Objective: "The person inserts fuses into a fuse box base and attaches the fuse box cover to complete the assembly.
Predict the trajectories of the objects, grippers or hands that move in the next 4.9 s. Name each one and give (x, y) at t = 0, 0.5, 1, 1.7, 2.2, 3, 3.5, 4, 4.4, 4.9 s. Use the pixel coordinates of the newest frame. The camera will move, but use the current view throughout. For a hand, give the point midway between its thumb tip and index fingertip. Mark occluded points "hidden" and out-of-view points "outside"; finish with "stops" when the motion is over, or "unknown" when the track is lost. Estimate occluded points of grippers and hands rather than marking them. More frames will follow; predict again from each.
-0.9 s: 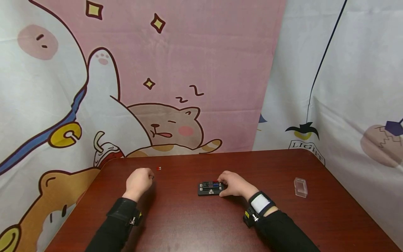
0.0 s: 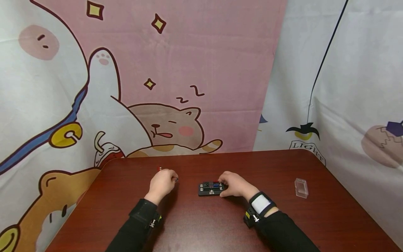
blue blade fuse: (177, 181) (187, 181) (196, 180) (206, 183) hidden hidden hidden hidden hidden hidden
left hand: (175, 181) (185, 181) (195, 181) (204, 180) (207, 181) (206, 183) stops

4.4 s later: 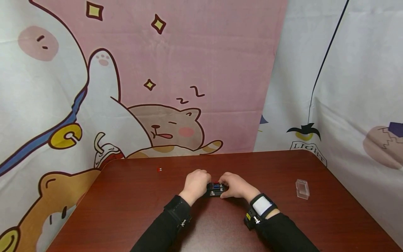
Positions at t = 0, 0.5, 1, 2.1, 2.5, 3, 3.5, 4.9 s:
left hand: (207, 186) (208, 186) (208, 184) (172, 163) (161, 164) (157, 170) (156, 169) (157, 172)

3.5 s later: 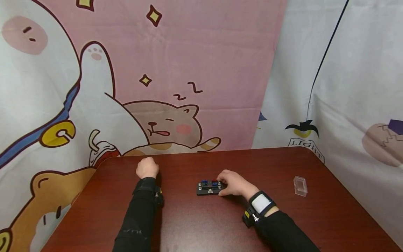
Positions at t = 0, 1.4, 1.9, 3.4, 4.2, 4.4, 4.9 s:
red blade fuse: hidden hidden hidden hidden (186, 169) (189, 171) (195, 176)
left hand: (153, 167) (154, 171) (155, 171) (166, 166) (185, 170) (187, 173) (194, 178)

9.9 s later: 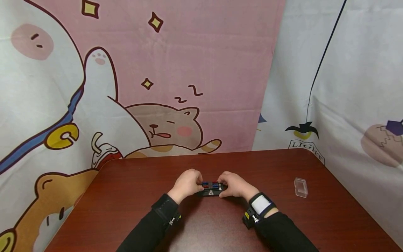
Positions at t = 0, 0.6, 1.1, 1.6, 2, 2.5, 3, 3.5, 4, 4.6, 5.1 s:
clear plastic fuse box cover: (301, 188) (301, 188) (301, 188) (301, 188) (301, 188) (301, 188) (301, 188) (301, 188) (301, 188) (295, 182) (284, 176)
right hand: (218, 192) (218, 192) (218, 192) (218, 192) (221, 191) (239, 181) (263, 175) (287, 175) (297, 183) (300, 187) (288, 182)

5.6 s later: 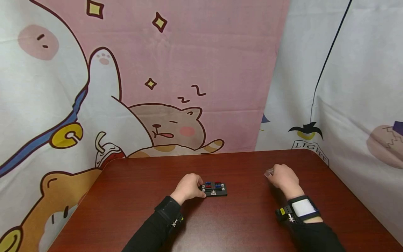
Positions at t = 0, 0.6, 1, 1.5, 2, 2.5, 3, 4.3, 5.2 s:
clear plastic fuse box cover: (269, 173) (250, 172) (239, 174) (225, 176) (213, 179) (208, 182) (208, 183) (207, 185) (208, 188)
right hand: (273, 177) (253, 176) (240, 178) (225, 177) (212, 180) (208, 182) (207, 183) stops

